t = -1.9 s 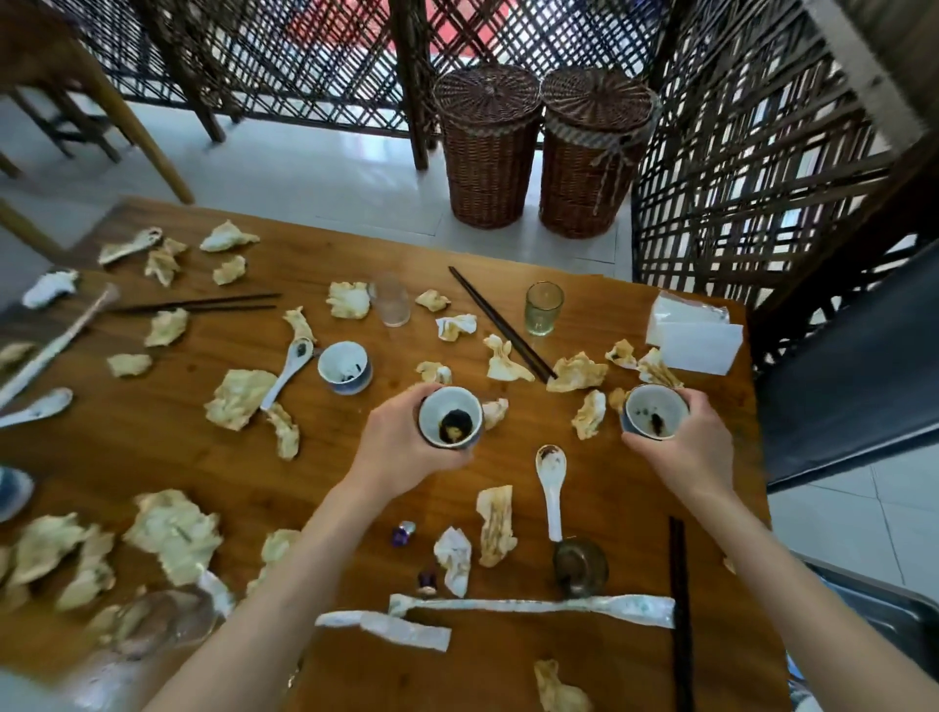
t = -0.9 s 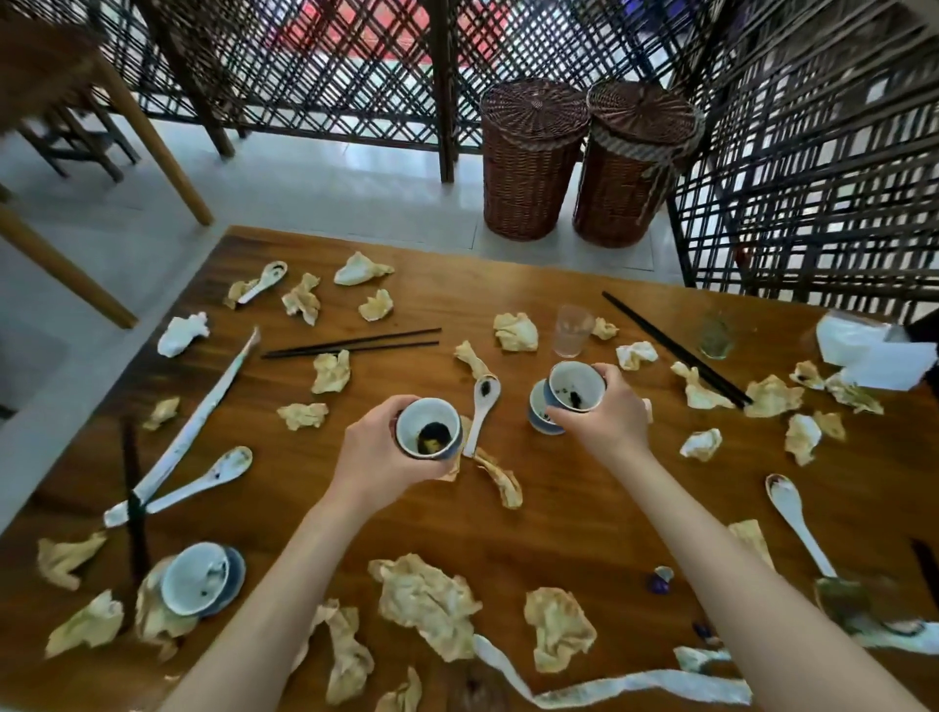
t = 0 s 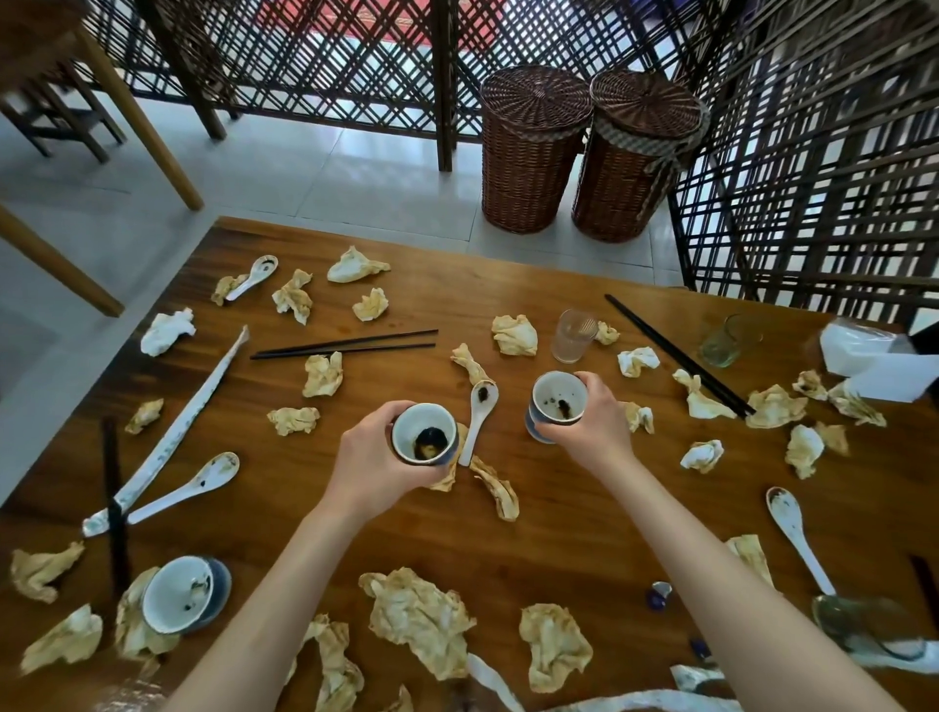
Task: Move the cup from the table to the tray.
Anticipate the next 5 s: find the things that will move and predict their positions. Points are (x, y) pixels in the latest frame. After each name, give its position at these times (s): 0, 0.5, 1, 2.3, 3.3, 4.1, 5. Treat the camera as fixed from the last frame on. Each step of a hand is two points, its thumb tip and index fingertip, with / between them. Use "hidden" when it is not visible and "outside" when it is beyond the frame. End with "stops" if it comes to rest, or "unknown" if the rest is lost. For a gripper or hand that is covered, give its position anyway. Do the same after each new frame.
blue and white cup with heavy dark residue: (424, 435) (425, 438) (415, 447) (197, 547) (164, 582) (177, 582) (283, 545)
blue and white cup with small dark stain: (559, 399) (560, 399) (562, 399) (400, 476) (319, 566) (333, 563) (451, 609)
blue and white ceramic cup: (541, 424) (542, 423) (545, 420) (393, 497) (321, 577) (334, 573) (434, 606)
blue and white ceramic cup: (186, 595) (186, 595) (186, 595) (186, 595) (186, 595) (186, 611) (291, 581)
left hand: (453, 470)/(424, 406) (457, 470)/(424, 410) (448, 479)/(413, 420) (240, 581)/(193, 510) (192, 627)/(175, 546) (209, 638)/(181, 558) (304, 619)/(295, 524)
right hand: (531, 422)/(572, 375) (529, 424)/(570, 375) (527, 436)/(584, 373) (358, 534)/(400, 461) (261, 625)/(318, 548) (282, 619)/(335, 550) (384, 639)/(456, 596)

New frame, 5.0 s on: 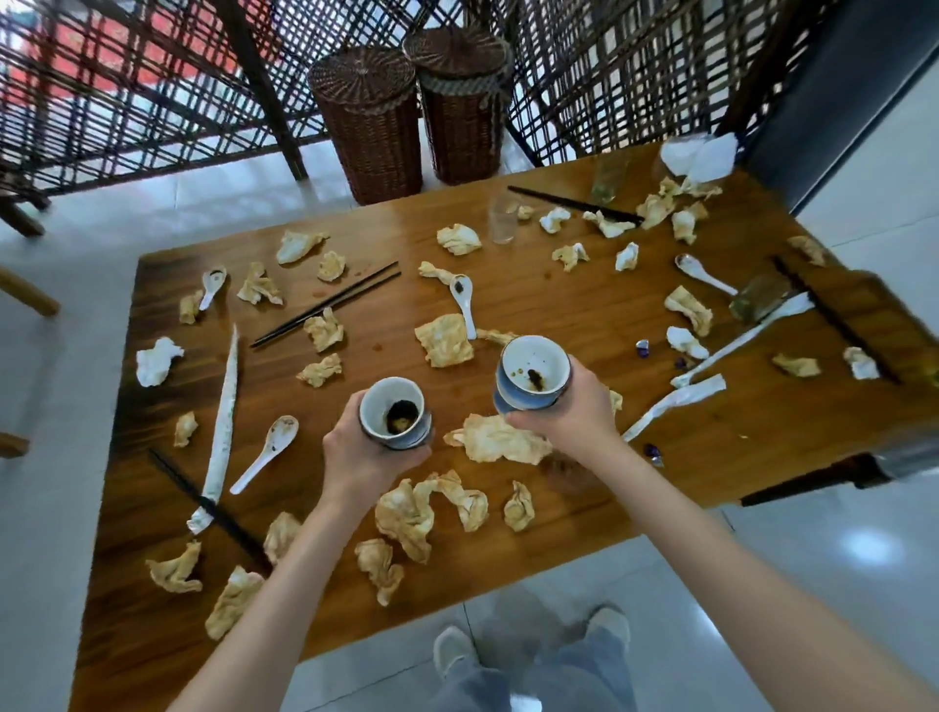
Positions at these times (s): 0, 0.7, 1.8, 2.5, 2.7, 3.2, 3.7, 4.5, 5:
blue and white cup with heavy dark residue: (392, 410) (870, 343) outside outside outside outside (902, 395) stops
blue and white cup with small dark stain: (534, 368) outside outside outside outside outside outside stops
blue and white ceramic cup: (518, 396) outside outside outside outside outside (922, 404) stops
blue and white ceramic cup: (409, 436) (825, 380) outside outside outside (923, 413) (886, 415) stops
left hand: (434, 449)/(393, 393) (847, 396)/(808, 331) outside outside outside (929, 421)/(905, 390) (894, 416)/(854, 394) (884, 418)/(847, 393) (886, 417)/(847, 392)
right hand: (501, 413)/(533, 361) (892, 406)/(922, 358) outside outside outside (926, 415)/(923, 385) (903, 419)/(899, 390) stops

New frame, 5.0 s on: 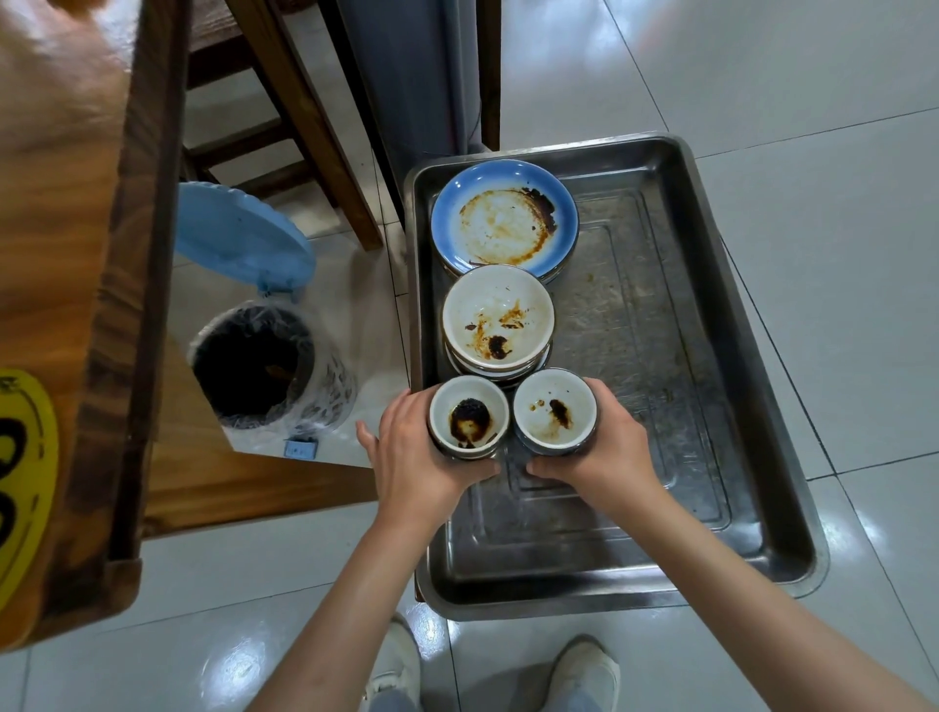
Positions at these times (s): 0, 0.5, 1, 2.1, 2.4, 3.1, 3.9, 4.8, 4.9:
blue and white cup with heavy dark residue: (468, 414) (467, 416) (443, 421) stops
left hand: (501, 454)/(448, 388) (501, 454)/(452, 388) (495, 458)/(431, 363) unknown
right hand: (522, 468)/(551, 388) (521, 466)/(547, 389) (535, 475)/(568, 351) unknown

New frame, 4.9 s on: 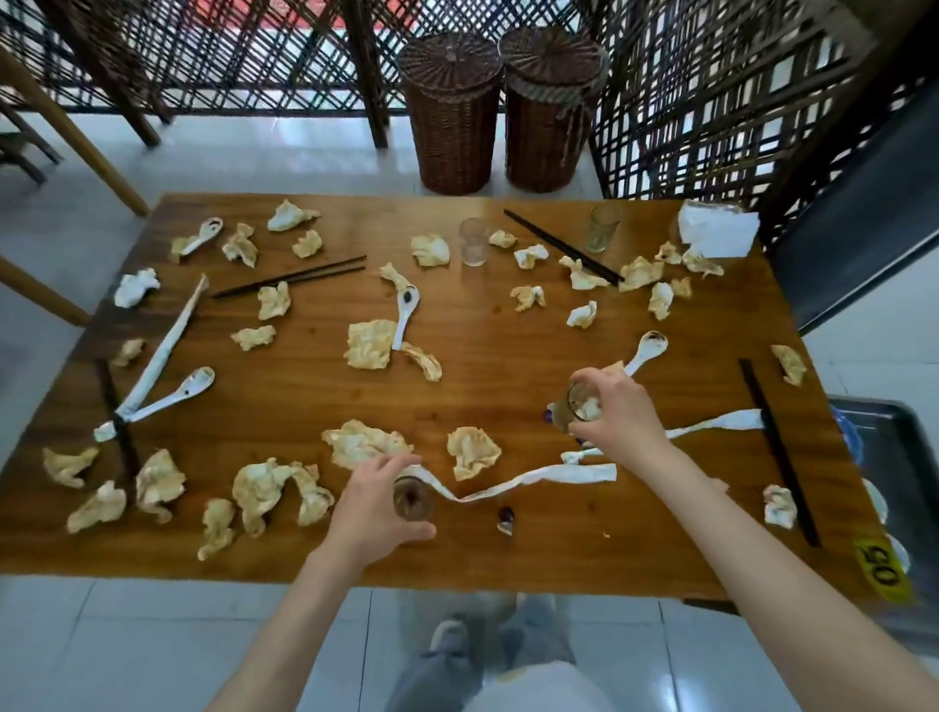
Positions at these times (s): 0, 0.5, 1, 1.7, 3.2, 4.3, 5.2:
green-tinted drinking glass: (577, 407) (569, 443) (650, 500) outside outside (910, 422) outside
clear drinking glass: (411, 496) (407, 498) (478, 490) (906, 550) (902, 410) (877, 416) (925, 415)
left hand: (440, 527)/(423, 456) (424, 530)/(417, 472) (497, 530)/(497, 476) outside/(937, 539) (910, 426)/(897, 396) (877, 433)/(866, 402) (889, 430)/(882, 386)
right hand: (564, 425)/(568, 381) (551, 462)/(563, 414) (623, 515)/(646, 462) outside (921, 438)/(924, 412) (893, 434)/(892, 408) (929, 447)/(931, 400)

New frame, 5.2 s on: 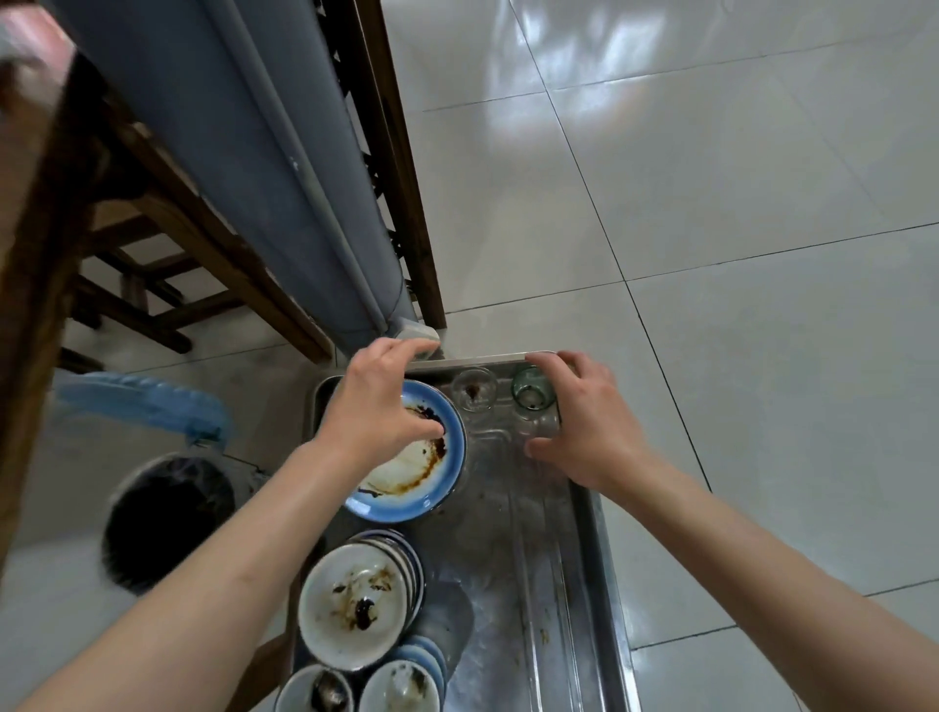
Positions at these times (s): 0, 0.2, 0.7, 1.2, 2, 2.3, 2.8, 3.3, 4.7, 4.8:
left hand: (446, 425)/(435, 338) (399, 421)/(387, 303) outside unknown
right hand: (524, 443)/(527, 346) (497, 451)/(511, 325) outside/(104, 310) unknown

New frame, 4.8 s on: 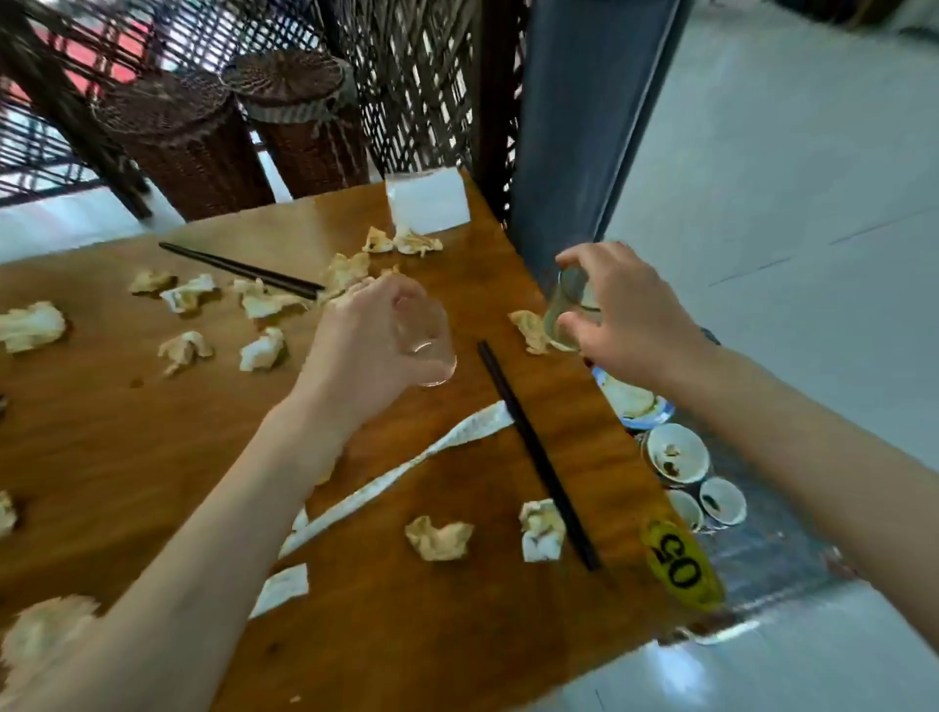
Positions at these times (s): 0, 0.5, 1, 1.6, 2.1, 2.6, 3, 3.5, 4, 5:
green-tinted drinking glass: (569, 305) (873, 382) (857, 365) (760, 362) (732, 368) (721, 374) (720, 373) (721, 371) (742, 365) hidden
clear drinking glass: (424, 341) (726, 377) (757, 345) (713, 364) (703, 368) (698, 373) (698, 376) (699, 376) (718, 371) hidden
left hand: (461, 364)/(432, 301) (746, 412)/(726, 346) (761, 367)/(758, 318) (725, 379)/(704, 348) (716, 383)/(693, 350) (709, 386)/(689, 358) (710, 389)/(688, 358) (706, 393)/(687, 354) (708, 381)/(686, 344) (789, 533)/(676, 465)
right hand: (556, 315)/(553, 257) (878, 394)/(865, 336) (855, 372)/(850, 327) (759, 373)/(747, 342) (730, 379)/(724, 349) (723, 385)/(715, 358) (721, 387)/(714, 358) (721, 389)/(715, 354) (744, 381)/(732, 346) (867, 422)/(802, 343)

